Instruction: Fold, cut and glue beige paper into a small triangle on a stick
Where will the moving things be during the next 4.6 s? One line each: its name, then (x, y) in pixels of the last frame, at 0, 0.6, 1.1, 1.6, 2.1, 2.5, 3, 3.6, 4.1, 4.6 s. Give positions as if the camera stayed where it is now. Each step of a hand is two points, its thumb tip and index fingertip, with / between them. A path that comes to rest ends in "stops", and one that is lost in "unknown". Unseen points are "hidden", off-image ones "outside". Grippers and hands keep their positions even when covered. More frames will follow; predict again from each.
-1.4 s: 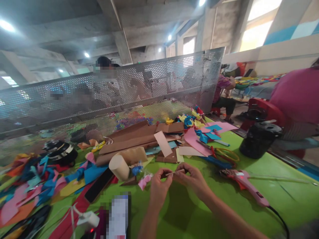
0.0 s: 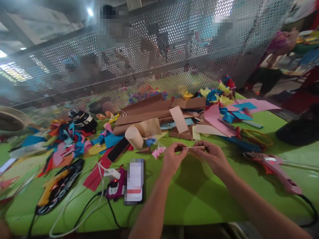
right hand: (191, 148)/(194, 151) (196, 144)/(197, 147) (197, 144)/(197, 147) (194, 147)/(195, 149) (196, 145)/(196, 148) (196, 145)/(197, 147) (197, 144)/(199, 146) (194, 146)/(196, 149) (193, 147)/(194, 150) (192, 148)/(194, 149)

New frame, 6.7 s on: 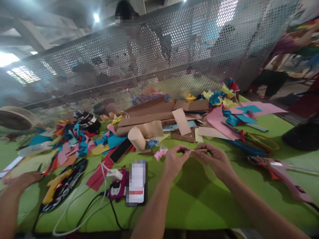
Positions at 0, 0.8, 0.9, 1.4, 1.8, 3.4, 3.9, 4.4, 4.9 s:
small folded beige paper: (194, 153) (195, 153) (195, 153) (190, 147) (181, 140) (190, 140) (186, 135) (189, 136) (189, 142)
left hand: (190, 151)/(191, 152) (191, 152)/(191, 152) (192, 153)/(192, 152) (184, 146)/(184, 146) (178, 142)/(177, 143) (188, 142)/(188, 142) unknown
right hand: (194, 151)/(196, 153) (194, 150)/(196, 152) (193, 151)/(195, 153) (187, 147)/(189, 149) (181, 144)/(182, 144) (193, 137)/(194, 138) (186, 134)/(191, 135) (187, 137)/(191, 139) (189, 142)/(188, 142)

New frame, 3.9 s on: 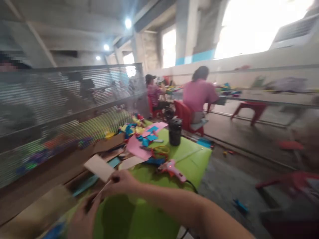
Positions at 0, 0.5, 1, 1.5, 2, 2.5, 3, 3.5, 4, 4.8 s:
small folded beige paper: (104, 191) (106, 192) (108, 200) (108, 203) (108, 203) (107, 200) (106, 204) (104, 202) (102, 201) (108, 204)
right hand: (105, 190)/(109, 187) (104, 194)/(110, 193) (102, 203)/(109, 200) (103, 204)/(111, 200) (103, 205)/(111, 201) (103, 209)/(111, 203) (103, 207)/(109, 200) (102, 208)/(107, 202) (103, 204)/(110, 198) (103, 204)/(109, 199)

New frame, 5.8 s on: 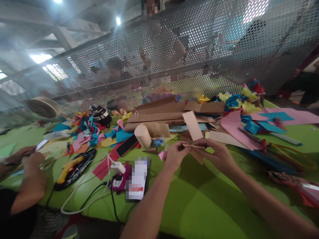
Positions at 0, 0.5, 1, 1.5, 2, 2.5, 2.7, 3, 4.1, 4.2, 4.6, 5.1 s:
small folded beige paper: (196, 152) (196, 152) (196, 152) (196, 152) (196, 152) (196, 152) (196, 152) (196, 152) (195, 149) (194, 148) (193, 145) (193, 142)
left hand: (196, 148)/(192, 147) (196, 148)/(192, 147) (196, 148)/(192, 147) (195, 148)/(192, 148) (195, 148)/(192, 147) (195, 148)/(192, 147) (195, 148)/(191, 148) (195, 148)/(191, 148) (194, 149)/(193, 148) (194, 148)/(192, 148) (192, 145)/(190, 147) (188, 143)/(188, 150)
right hand: (195, 148)/(193, 146) (196, 149)/(192, 148) (196, 149)/(193, 148) (197, 149)/(193, 148) (197, 149)/(193, 148) (197, 149)/(192, 148) (197, 149)/(193, 148) (196, 149)/(193, 148) (195, 146)/(196, 142) (194, 146)/(195, 144) (196, 145)/(194, 146) (198, 142)/(197, 145)

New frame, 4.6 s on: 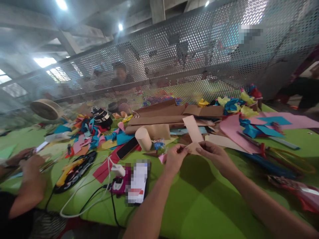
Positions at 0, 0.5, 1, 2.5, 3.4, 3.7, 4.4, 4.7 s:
small folded beige paper: (193, 148) (193, 145) (193, 145) hidden (188, 144) (185, 144) (187, 151) (190, 154)
right hand: (196, 148)/(195, 149) (198, 145)/(197, 148) (200, 144)/(202, 152) (207, 138)/(205, 143) (189, 155)/(196, 155) (189, 154)/(196, 158) (241, 129)/(236, 132) (218, 128)/(220, 128)

